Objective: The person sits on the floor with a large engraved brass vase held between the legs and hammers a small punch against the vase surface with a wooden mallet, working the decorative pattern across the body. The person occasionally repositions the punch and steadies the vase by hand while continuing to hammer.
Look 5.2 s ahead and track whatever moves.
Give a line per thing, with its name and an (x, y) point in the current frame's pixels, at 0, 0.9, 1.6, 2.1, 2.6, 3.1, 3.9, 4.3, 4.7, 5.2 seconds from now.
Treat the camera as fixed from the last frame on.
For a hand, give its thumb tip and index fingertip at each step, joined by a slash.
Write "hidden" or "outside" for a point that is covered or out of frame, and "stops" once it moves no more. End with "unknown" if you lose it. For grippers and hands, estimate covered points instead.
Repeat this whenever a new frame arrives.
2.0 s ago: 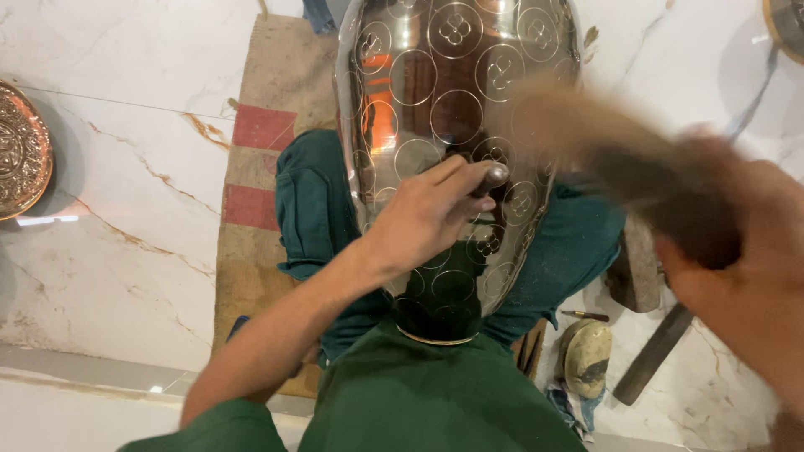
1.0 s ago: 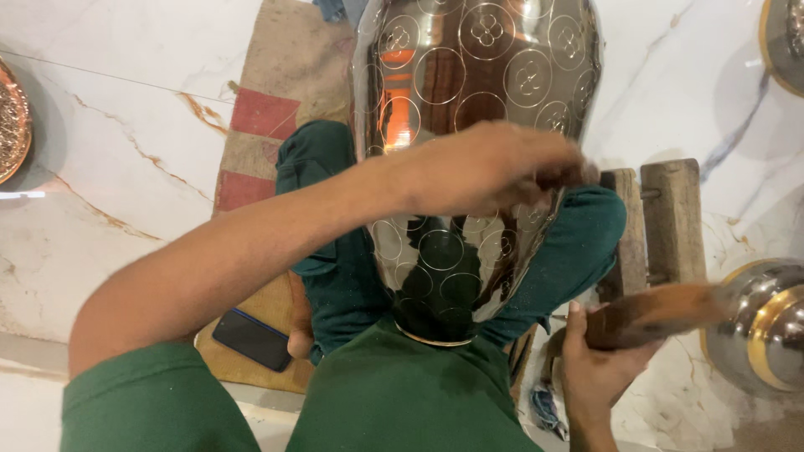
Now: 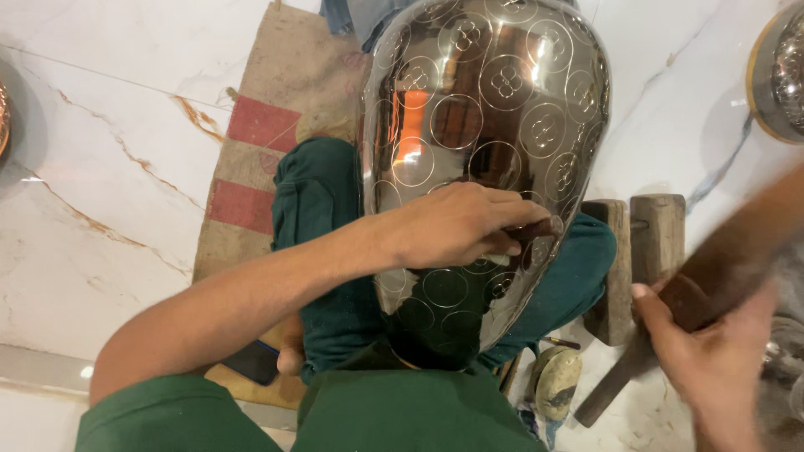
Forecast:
flat wooden mallet: (726, 261) (521, 251) (509, 261) (514, 191) (532, 215) (610, 212) (666, 347) (607, 335) (677, 310) (769, 274)
small metal punch: (538, 229) hidden hidden (429, 238) (445, 233) (503, 220) (548, 276) (569, 258) (514, 107) (570, 154)
left hand: (514, 253)/(549, 216) (463, 258)/(462, 243) (447, 243)/(429, 225) (461, 240)/(440, 224) (466, 238)/(461, 229) (498, 248)/(511, 217) (520, 285)/(557, 272) (554, 263)/(591, 247) (538, 144)/(556, 89) (536, 177)/(592, 138)
right hand: (633, 292)/(706, 245) (644, 280)/(557, 224) (610, 290)/(572, 231) (603, 266)/(611, 150) (639, 260)/(572, 194) (639, 274)/(676, 203) (593, 330)/(653, 319) (582, 335)/(623, 326) (594, 297)/(623, 290) (683, 253)/(736, 252)

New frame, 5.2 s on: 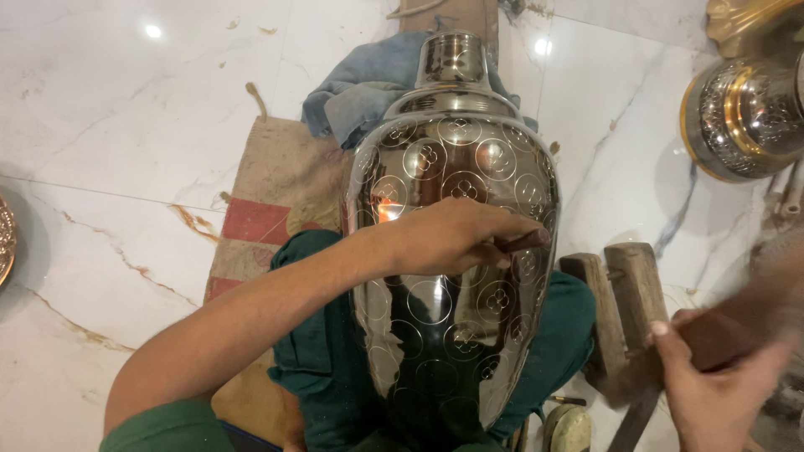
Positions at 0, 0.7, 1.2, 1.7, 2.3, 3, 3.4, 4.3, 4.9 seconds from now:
flat wooden mallet: (722, 329) (499, 239) (598, 227) (576, 301) (629, 301) (552, 214) (465, 190) (446, 178) (507, 198)
small metal punch: (528, 240) (421, 264) (485, 226) (525, 226) (539, 255) (446, 237) (429, 242) (414, 244) (437, 236)
left hand: (502, 261)/(543, 225) (449, 257)/(440, 244) (487, 251)/(493, 220) (509, 256)/(545, 219) (515, 273)/(559, 251) (466, 242)/(456, 220) (455, 252)/(440, 243) (447, 244)/(421, 226) (459, 239)/(446, 230)
right hand: (646, 314)/(691, 309) (603, 263)/(512, 215) (656, 306)/(629, 223) (582, 352)/(630, 298) (623, 333)/(679, 310) (648, 236)/(599, 158) (582, 229)/(503, 149) (572, 216)/(517, 125) (607, 243)/(536, 166)

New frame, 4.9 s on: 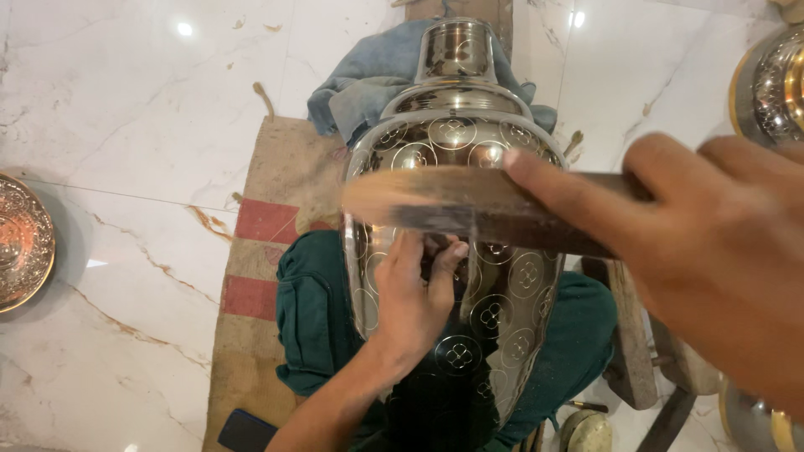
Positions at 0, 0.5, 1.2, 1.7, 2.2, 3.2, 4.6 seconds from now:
flat wooden mallet: (502, 208) (613, 244) (647, 290) (715, 332) (610, 259) (553, 221) (713, 361)
small metal punch: (435, 244) (492, 237) (520, 233) (530, 250) (497, 244) (432, 250) (541, 281)
left hand: (459, 247)/(444, 238) (488, 260)/(506, 223) (512, 265)/(540, 232) (507, 278)/(544, 237) (492, 274)/(515, 235) (459, 259)/(436, 230) (514, 302)/(559, 278)
right hand: (616, 259)/(533, 174) (671, 287)/(682, 200) (633, 338)/(690, 286) (657, 307)/(697, 297) (654, 309)/(678, 242) (637, 268)/(578, 190) (639, 347)/(681, 331)

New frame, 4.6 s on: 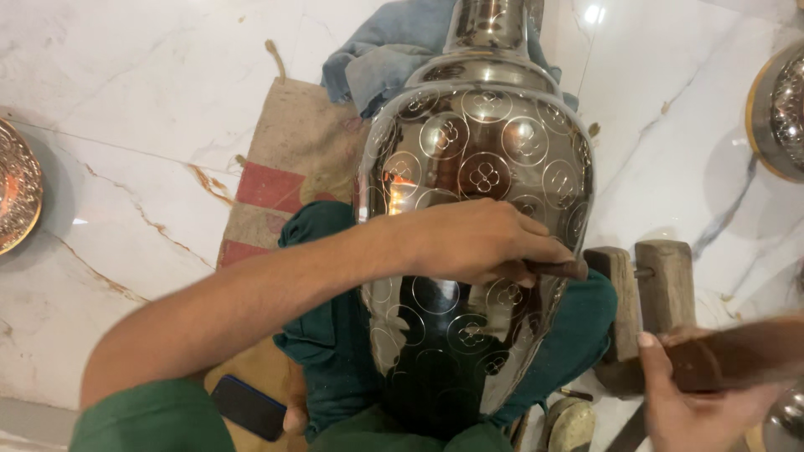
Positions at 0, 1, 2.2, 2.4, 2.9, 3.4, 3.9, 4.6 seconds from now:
flat wooden mallet: (716, 359) (603, 311) (531, 207) (512, 222) (561, 192) (493, 219) (536, 177) (643, 258)
small metal punch: (560, 267) (555, 244) (441, 238) (434, 252) (448, 232) (432, 262) (464, 217) (537, 222)
left hand: (530, 287)/(579, 265) (524, 265)/(572, 245) (470, 236)/(456, 221) (459, 247)/(449, 240) (473, 237)/(455, 220) (461, 243)/(448, 229) (486, 236)/(478, 224) (521, 261)/(538, 228)
right hand: (643, 341)/(686, 328) (603, 357)/(648, 306) (653, 227)/(568, 155) (574, 248)/(497, 155) (670, 249)/(590, 163) (584, 235)/(504, 149) (656, 260)/(611, 162) (654, 306)/(682, 249)

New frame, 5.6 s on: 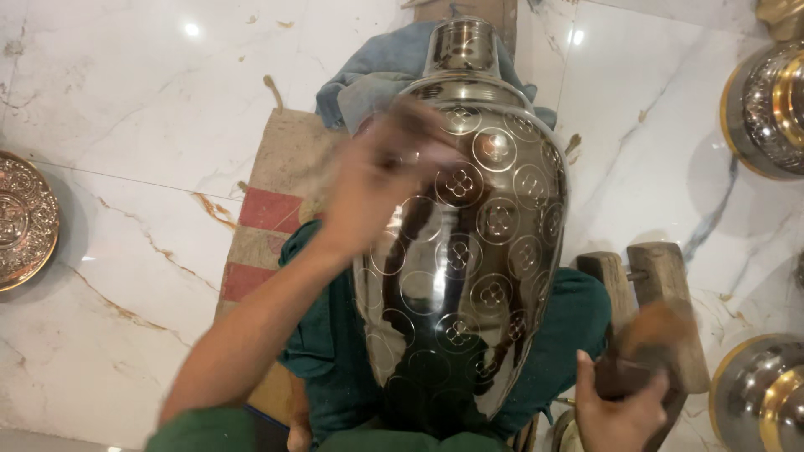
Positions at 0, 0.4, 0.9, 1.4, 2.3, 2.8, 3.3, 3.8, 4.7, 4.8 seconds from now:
flat wooden mallet: (643, 352) (663, 392) (638, 353) (578, 370) (497, 358) (387, 379) (599, 394) (573, 378) (651, 363) (581, 348)
small metal punch: (408, 136) (282, 263) (327, 270) (477, 324) (428, 335) (455, 343) (484, 353) (515, 336) (487, 323) (475, 322)
left hand: (439, 172)/(437, 149) (302, 254)/(293, 246) (359, 273)/(347, 255) (470, 349)/(496, 311) (450, 338)/(441, 322) (430, 337)/(422, 336) (469, 363)/(496, 352) (485, 347)/(535, 327) (475, 346)/(498, 318) (470, 344)/(482, 312)
right hand: (584, 357)/(638, 338) (583, 369)/(622, 363) (573, 402)/(656, 375) (559, 423)/(611, 370) (600, 437)/(527, 342) (526, 442)/(428, 371) outside/(617, 407) (572, 425)/(617, 381) (624, 410)/(683, 374) (641, 423)/(653, 355)

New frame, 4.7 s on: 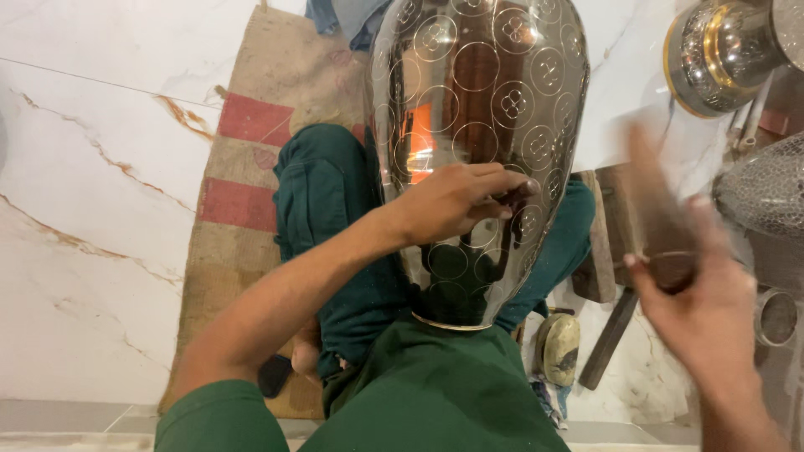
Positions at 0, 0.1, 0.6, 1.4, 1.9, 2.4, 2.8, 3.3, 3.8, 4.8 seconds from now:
flat wooden mallet: (660, 211) (600, 207) (457, 182) (454, 177) (528, 186) (644, 210) (704, 249) (620, 234) (683, 231) (494, 194)
small metal punch: (519, 191) (510, 187) (441, 227) (439, 224) (453, 212) (523, 199) (531, 210) (519, 208) (515, 214) (441, 225)
left hand: (504, 217)/(531, 182) (502, 213)/(520, 173) (464, 210)/(456, 198) (464, 203)/(443, 187) (476, 206)/(465, 199) (510, 222)/(534, 188) (512, 228)/(539, 202) (501, 230)/(538, 195) (496, 235)/(527, 205) (470, 221)/(448, 202)
right hand: (634, 260)/(689, 211) (653, 262)/(670, 192) (612, 229)/(514, 158) (574, 208)/(516, 139) (626, 212)/(534, 162) (643, 281)/(647, 214) (610, 288)/(652, 251) (609, 282)/(655, 229) (624, 280)/(682, 220) (617, 221)/(547, 168)

